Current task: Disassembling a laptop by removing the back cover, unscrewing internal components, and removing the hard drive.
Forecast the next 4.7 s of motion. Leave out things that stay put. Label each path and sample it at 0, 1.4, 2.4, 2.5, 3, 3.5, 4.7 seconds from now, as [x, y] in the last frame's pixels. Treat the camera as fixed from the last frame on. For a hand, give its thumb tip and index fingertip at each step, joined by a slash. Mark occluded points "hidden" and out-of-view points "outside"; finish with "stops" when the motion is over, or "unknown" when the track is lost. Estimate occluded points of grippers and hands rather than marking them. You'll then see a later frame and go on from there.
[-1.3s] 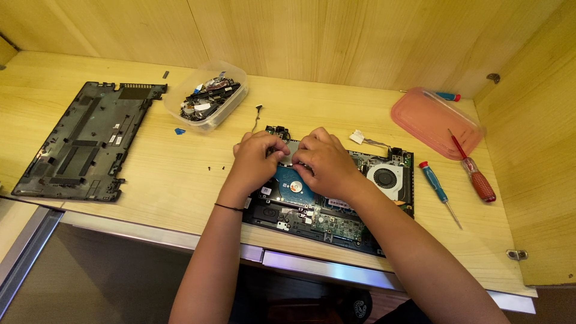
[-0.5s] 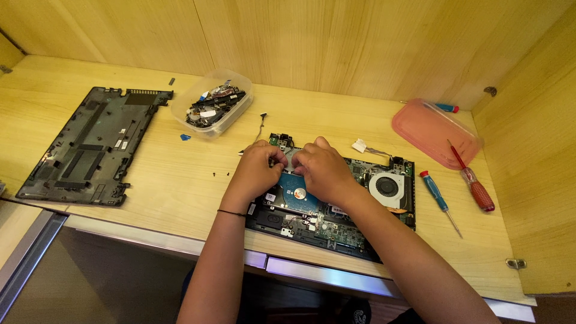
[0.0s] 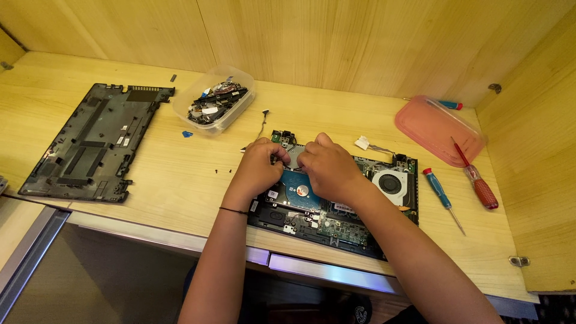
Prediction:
thin black cable with white connector: hidden [297, 159] [303, 147] [303, 146] [309, 148] hidden hidden
left hand: [280, 164]/[287, 163] [286, 163]/[286, 159] [293, 150]/[291, 151] [293, 149]/[292, 151] [299, 155]/[302, 147] [331, 156]/[331, 156] [330, 156]/[331, 159]
right hand: [304, 168]/[304, 168] [307, 164]/[313, 163] [333, 137]/[334, 139] [340, 134]/[341, 135] [353, 140]/[353, 138] [353, 139]/[353, 138] [352, 144]/[351, 143]

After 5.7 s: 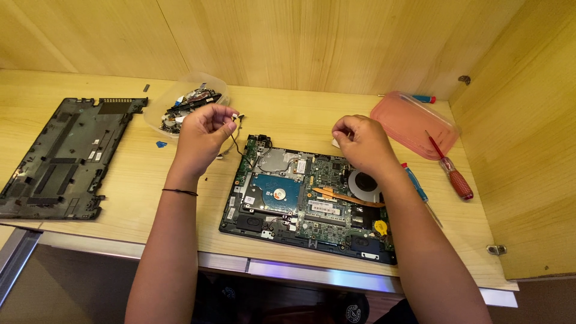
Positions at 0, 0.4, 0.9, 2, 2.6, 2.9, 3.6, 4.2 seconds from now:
blue screwdriver with red cap: [419, 189] [419, 189] [419, 189] [419, 189] [415, 188] [421, 162] [438, 152] [403, 182]
thin black cable with white connector: [235, 141] [265, 136] [225, 137] [254, 134] [275, 137] [277, 142] [268, 120] [279, 137]
left hand: [237, 124]/[236, 113] [251, 126]/[249, 123] [200, 109]/[199, 107] [260, 124]/[259, 117] [275, 154]/[278, 128] [280, 166]/[290, 143] [265, 141]/[263, 133] [265, 151]/[270, 139]
right hand: [337, 136]/[335, 135] [349, 141]/[346, 136] [351, 143]/[350, 140] [401, 141]/[409, 143] [399, 169]/[403, 167] [422, 141]/[420, 131] [437, 150]/[442, 146] [443, 176]/[451, 164]

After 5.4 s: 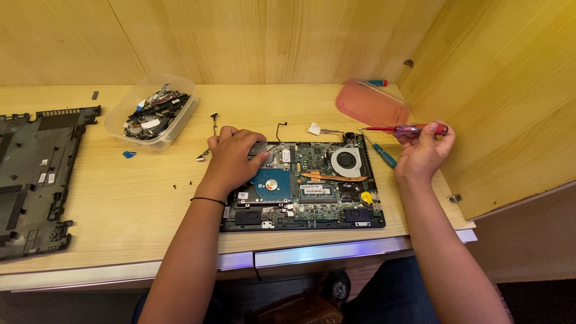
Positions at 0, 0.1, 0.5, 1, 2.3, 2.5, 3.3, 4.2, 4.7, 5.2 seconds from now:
red-handled screwdriver: [409, 130] [408, 130] [349, 153] [313, 173] [293, 180] [293, 180] [276, 201] hidden hidden hidden
left hand: [265, 156]/[265, 142] [265, 158]/[264, 145] [261, 164]/[260, 149] [262, 167]/[260, 150] [259, 168]/[258, 152] [259, 168]/[258, 152] [271, 161]/[275, 149] [291, 209]/[278, 190] [286, 201]/[273, 195] [294, 203]/[290, 196]
right hand: [438, 124]/[440, 126] [434, 124]/[438, 123] [355, 148]/[373, 119] [315, 174]/[325, 148] [291, 183]/[297, 161] [293, 183]/[298, 161] [276, 181]/[288, 178] [307, 197]/[263, 195] [271, 200]/[279, 188] [311, 201]/[277, 196]

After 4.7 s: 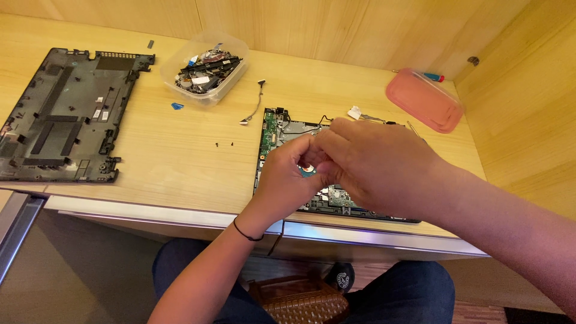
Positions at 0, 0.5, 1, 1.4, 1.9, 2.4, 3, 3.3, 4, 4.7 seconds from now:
red-handled screwdriver: hidden hidden [334, 158] [335, 162] [334, 169] [351, 153] [354, 161] [350, 162] [349, 162] [331, 180]
left hand: [334, 172]/[323, 164] [344, 176]/[341, 167] [331, 172]/[335, 165] [324, 170]/[331, 175] [330, 171]/[331, 171] [316, 184]/[322, 166] [236, 167]/[237, 164] [228, 166]/[230, 165] [222, 164]/[227, 164] [257, 159]/[264, 152]
right hand: [322, 168]/[331, 158] [362, 176]/[327, 165] [365, 163]/[337, 163] [379, 165]/[339, 163] [369, 170]/[338, 167] [362, 152]/[353, 146] [364, 159]/[353, 155] [359, 159]/[350, 158] [362, 162]/[349, 157] [334, 174]/[341, 163]

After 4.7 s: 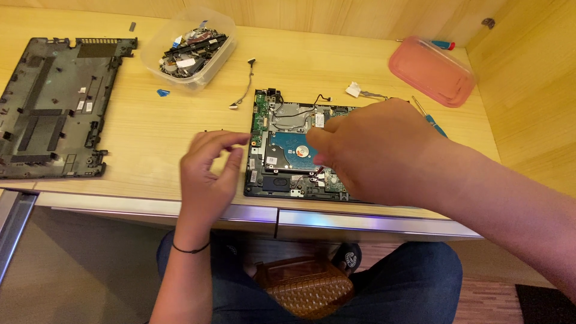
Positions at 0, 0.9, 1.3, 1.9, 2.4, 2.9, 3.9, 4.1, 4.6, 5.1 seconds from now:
red-handled screwdriver: [322, 167] hidden hidden [324, 161] [330, 142] [300, 143] [316, 134] [306, 135] [279, 148] hidden
left hand: [241, 148]/[248, 140] [316, 164]/[334, 158] [314, 163]/[321, 170] [339, 166]/[321, 161] [292, 173]/[298, 154] [203, 159]/[205, 152] [190, 163]/[199, 155] [191, 163]/[198, 154] [192, 161]/[197, 151] [277, 161]/[275, 167]
right hand: [325, 161]/[333, 148] [368, 156]/[317, 154] [368, 163]/[323, 154] [339, 163]/[335, 149] [348, 129]/[342, 130] [314, 132]/[307, 132] [332, 127]/[320, 121] [319, 127]/[311, 122] [272, 156]/[293, 139] [311, 151]/[278, 161]

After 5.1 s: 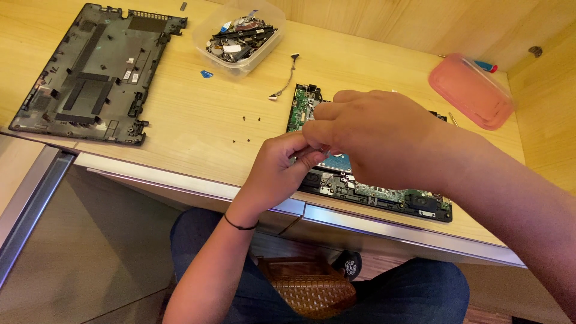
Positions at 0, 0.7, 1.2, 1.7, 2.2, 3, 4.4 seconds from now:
red-handled screwdriver: hidden hidden [319, 140] hidden hidden [340, 140] hidden
left hand: [323, 154]/[321, 159] [316, 152]/[304, 155] [338, 150]/[323, 146] [333, 152]/[323, 153] [332, 147]/[335, 142] [299, 146]/[305, 135] [334, 153]/[329, 140]
right hand: [363, 148]/[328, 153] [308, 143]/[329, 127] [343, 141]/[340, 121] [328, 147]/[334, 131] [351, 147]/[336, 137] [367, 137]/[331, 130] [339, 152]/[318, 133]

